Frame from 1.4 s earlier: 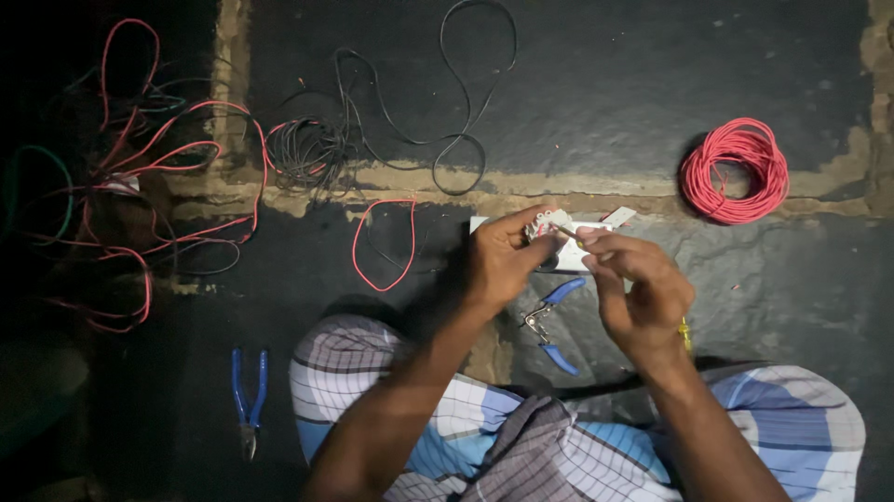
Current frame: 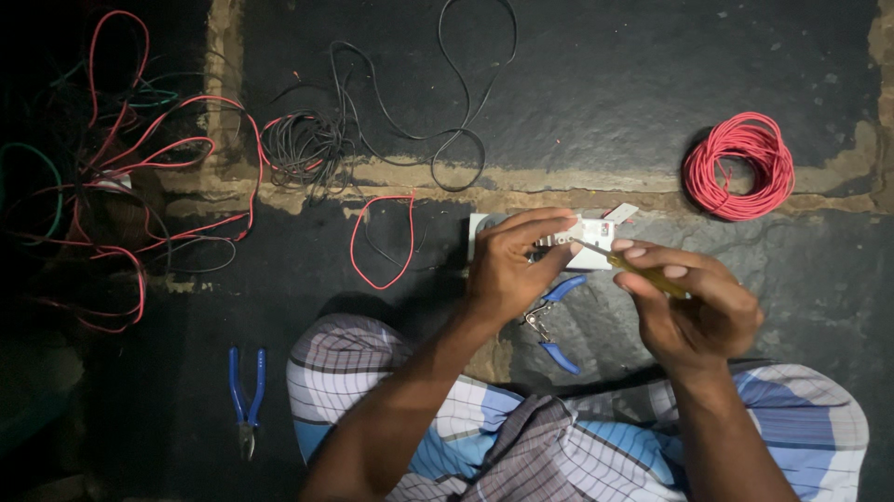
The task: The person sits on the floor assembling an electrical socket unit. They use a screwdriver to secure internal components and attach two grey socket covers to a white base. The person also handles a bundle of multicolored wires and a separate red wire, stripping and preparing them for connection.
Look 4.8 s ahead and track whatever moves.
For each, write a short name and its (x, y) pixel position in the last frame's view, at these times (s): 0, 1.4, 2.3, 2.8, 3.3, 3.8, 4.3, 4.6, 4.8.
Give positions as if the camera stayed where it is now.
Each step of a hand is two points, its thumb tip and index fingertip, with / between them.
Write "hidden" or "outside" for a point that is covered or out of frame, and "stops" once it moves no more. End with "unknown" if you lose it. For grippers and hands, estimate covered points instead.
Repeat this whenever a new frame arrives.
small white switch with red wires: (562, 234) (573, 237) (569, 251) (569, 256) (570, 257) (570, 257) (571, 259) (571, 259) (562, 252)
yellow screwdriver: (631, 266) (613, 252) (628, 260) (619, 265) (621, 260) (622, 260) (632, 252) stops
left hand: (575, 248)/(574, 221) (577, 256)/(577, 228) (586, 265)/(586, 238) (586, 270)/(592, 237) (585, 269)/(590, 241) (584, 270)/(590, 244) (588, 272)/(585, 246) (587, 272)/(586, 249) (584, 263)/(582, 238)
right hand: (622, 274)/(683, 268) (631, 251)/(621, 240) (652, 260)/(659, 256) (609, 277)/(637, 254) (621, 267)/(638, 241) (620, 262)/(643, 239) (624, 256)/(651, 232) (638, 266)/(643, 236) (626, 259)/(654, 239)

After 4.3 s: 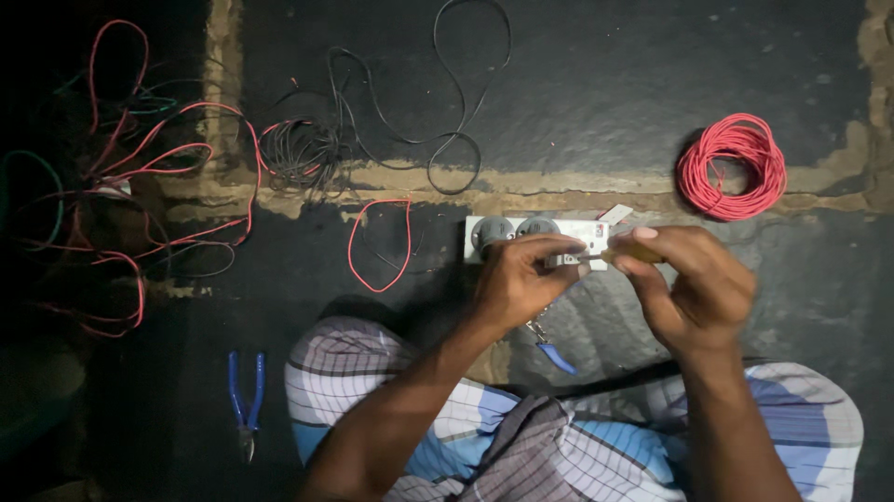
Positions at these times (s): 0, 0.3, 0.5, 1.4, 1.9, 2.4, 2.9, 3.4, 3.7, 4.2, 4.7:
small white switch with red wires: (567, 259) (567, 259) (558, 253) (564, 261) (540, 226) (503, 233) (507, 245) (512, 244) (514, 249) (503, 235) (509, 242)
yellow screwdriver: (626, 251) (623, 252) (624, 251) (627, 253) (622, 249) (554, 263) (544, 270) (553, 276) (549, 280) (553, 258) (544, 257)
left hand: (584, 272)/(581, 247) (584, 272)/(582, 249) (580, 263)/(578, 239) (586, 272)/(588, 245) (563, 244)/(553, 207) (501, 194)/(506, 215) (507, 213)/(506, 229) (508, 213)/(504, 223) (512, 212)/(504, 222) (497, 206)/(514, 215) (513, 202)/(518, 230)
right hand: (618, 255)/(643, 230) (632, 265)/(636, 235) (620, 258)/(646, 238) (610, 254)/(651, 229) (632, 261)/(657, 250) (571, 291)/(557, 253) (561, 294)/(548, 265) (552, 281)/(547, 267) (560, 274)/(542, 274) (560, 263)/(555, 253) (563, 281)/(554, 260)

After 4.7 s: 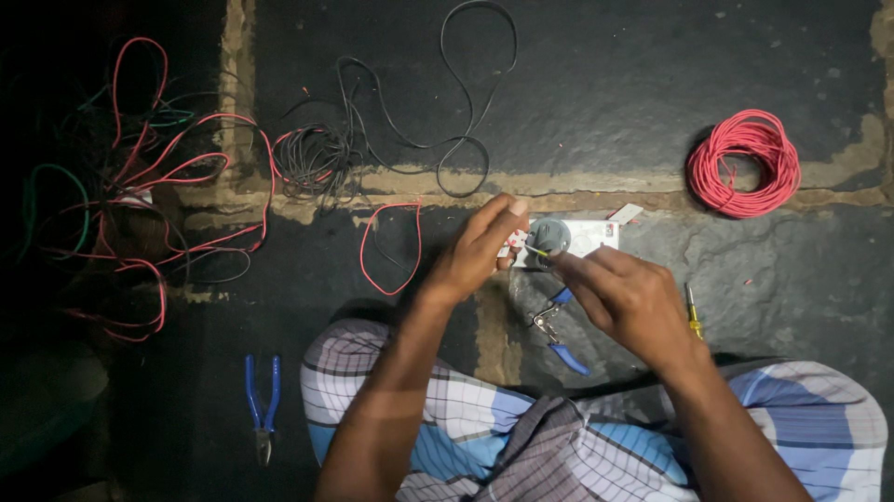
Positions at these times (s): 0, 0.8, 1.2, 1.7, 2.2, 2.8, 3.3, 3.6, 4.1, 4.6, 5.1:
small white switch with red wires: (514, 243) (516, 252) (518, 255) (506, 239) (504, 254) (510, 260) (517, 250) (523, 254) (526, 257) (514, 258) (514, 261)
yellow screwdriver: (549, 257) (541, 270) (554, 281) (562, 264) (595, 274) (580, 281) (584, 280) (584, 278) (558, 274) (551, 278) (550, 284)
left hand: (517, 202)/(523, 230) (517, 211)/(515, 237) (522, 215)/(524, 233) (508, 205)/(516, 211) (502, 223)/(516, 240) (511, 229)/(524, 249) (510, 226)/(533, 239) (523, 222)/(536, 239) (528, 223)/(530, 245) (513, 229)/(515, 244) (511, 226)/(510, 243)
right hand: (569, 281)/(559, 260) (556, 286)/(550, 269) (563, 272)/(551, 277) (574, 273)/(559, 260) (602, 292)/(590, 264) (603, 305)/(587, 277) (602, 301)/(586, 274) (599, 300)/(583, 271) (586, 305)/(565, 274) (567, 292)/(552, 273) (559, 282)/(543, 273)

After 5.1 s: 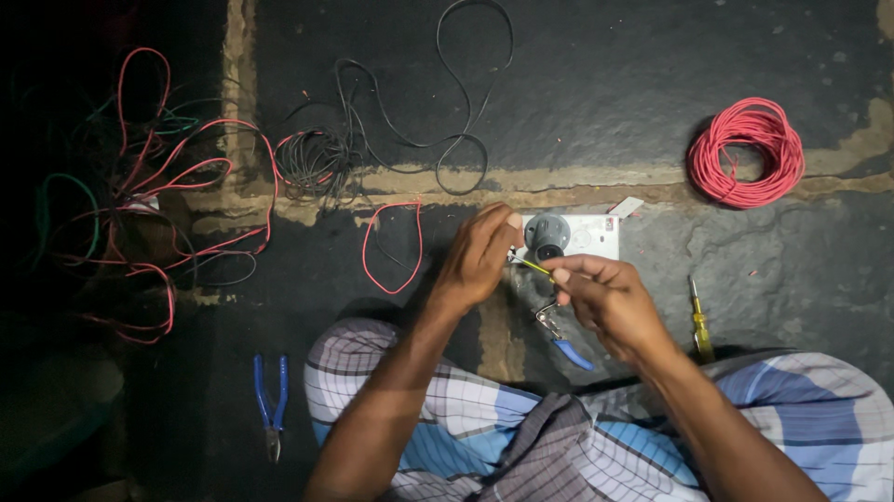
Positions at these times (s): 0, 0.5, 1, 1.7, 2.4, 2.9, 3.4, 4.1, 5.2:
small white switch with red wires: (515, 255) (512, 238) (485, 252) (461, 265) (458, 256) stops
yellow screwdriver: (553, 278) (560, 256) (616, 205) (622, 224) (592, 294) (660, 247) (603, 272) (579, 210) (611, 236)
grey round socket cover: (548, 236) (548, 236) (548, 236) (588, 218) (571, 231) (565, 230) (564, 237) (580, 244) (567, 237)
left hand: (512, 220)/(511, 237) (510, 204)/(508, 217) (473, 219)/(476, 208) (454, 232)/(456, 220) (579, 285)/(574, 202) (582, 287)/(566, 212) (580, 293)/(568, 217) (583, 292)/(583, 214) (558, 244)/(558, 243)
right hand: (562, 275)/(547, 267) (577, 262)/(559, 253) (615, 224)/(616, 194) (630, 217)/(628, 222) (613, 235)/(583, 244) (611, 238)/(612, 216) (595, 278)/(573, 251) (580, 256)/(584, 218) (568, 257)/(578, 212)

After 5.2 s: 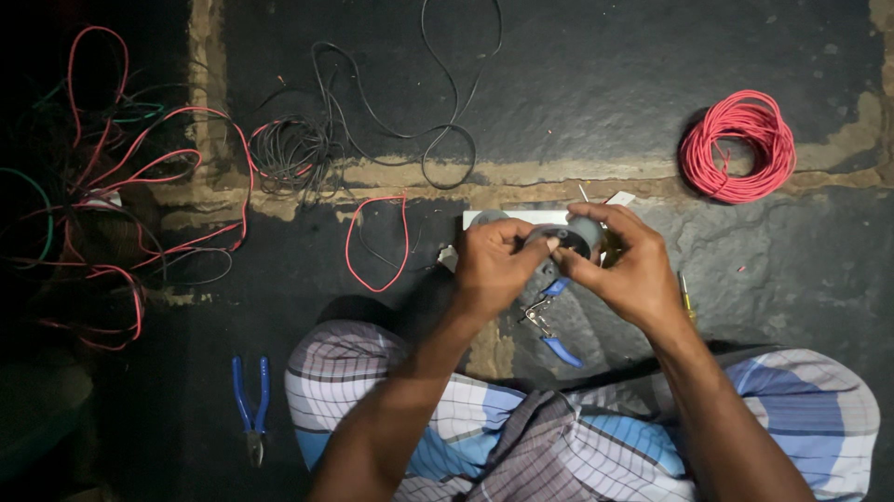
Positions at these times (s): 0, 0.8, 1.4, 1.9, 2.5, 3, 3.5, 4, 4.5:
yellow screwdriver: (605, 237) (605, 234) (610, 227) (589, 260) (613, 240) (673, 239) (640, 226) (633, 236) (625, 240)
grey round socket cover: (567, 244) (566, 243) (552, 229) (551, 230) (516, 222) (517, 233) (537, 266) (550, 287) (552, 294)
left hand: (550, 244)/(549, 242) (545, 244)/(543, 244) (543, 227)/(541, 220) (543, 225)/(540, 215) (506, 220)/(523, 204) (501, 193)/(511, 222) (517, 209)/(536, 205) (547, 220)/(585, 229) (555, 222)/(589, 234)
right hand: (561, 258)/(571, 211) (571, 253)/(571, 210) (615, 213)/(592, 191) (585, 223)/(562, 215) (627, 237)/(589, 188) (676, 250)/(667, 176) (630, 266)/(627, 263) (634, 277)/(639, 230) (613, 275)/(662, 176)

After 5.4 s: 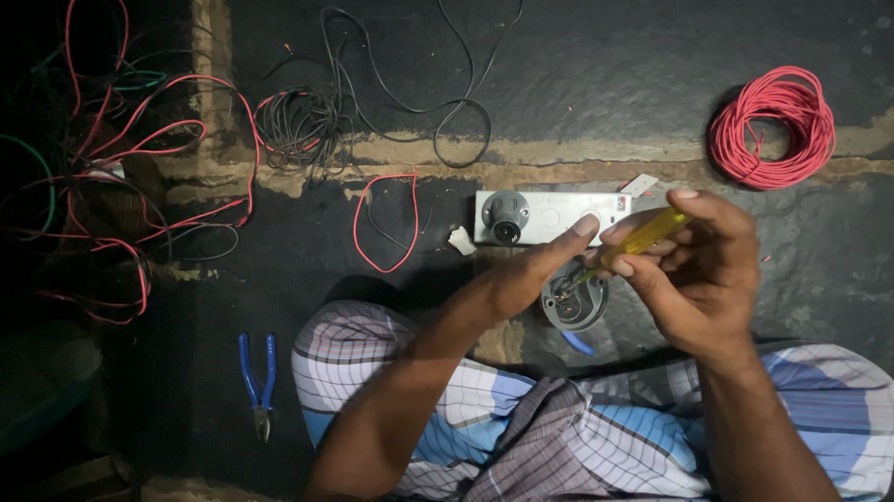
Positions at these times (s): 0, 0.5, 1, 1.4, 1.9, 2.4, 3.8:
yellow screwdriver: (637, 241) (626, 255) (621, 253) (619, 253) (625, 260) (616, 264) (614, 259)
left hand: (582, 216)/(617, 253) (584, 223)/(617, 257) (584, 218)/(617, 239) (584, 217)/(618, 242) (568, 242)/(573, 229) (570, 247)/(589, 218) (567, 221)/(568, 270)
right hand: (625, 263)/(680, 195) (607, 279)/(655, 221) (611, 272)/(647, 215) (620, 269)/(653, 211) (629, 272)/(659, 230) (616, 274)/(635, 240) (603, 276)/(633, 232)

